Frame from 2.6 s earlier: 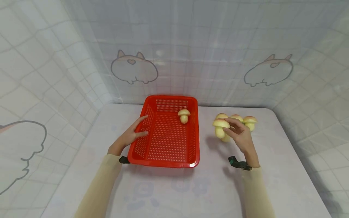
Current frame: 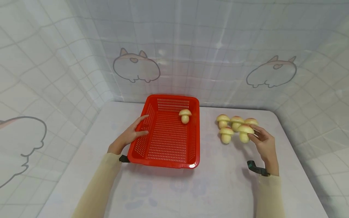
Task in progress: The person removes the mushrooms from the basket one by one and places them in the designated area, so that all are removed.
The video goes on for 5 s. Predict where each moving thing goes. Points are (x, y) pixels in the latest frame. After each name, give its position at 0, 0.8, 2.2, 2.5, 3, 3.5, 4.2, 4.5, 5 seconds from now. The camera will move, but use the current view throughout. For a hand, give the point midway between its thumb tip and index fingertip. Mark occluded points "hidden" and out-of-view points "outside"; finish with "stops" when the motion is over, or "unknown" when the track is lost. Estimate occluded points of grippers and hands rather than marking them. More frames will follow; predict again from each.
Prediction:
yellow toy mushroom with reddish cap: (245, 133) (246, 131) (240, 135) (240, 135) (236, 134) stops
right hand: (246, 131) (248, 131) (242, 135) (242, 134) (242, 132) (245, 131) (242, 123) (235, 116) (209, 113)

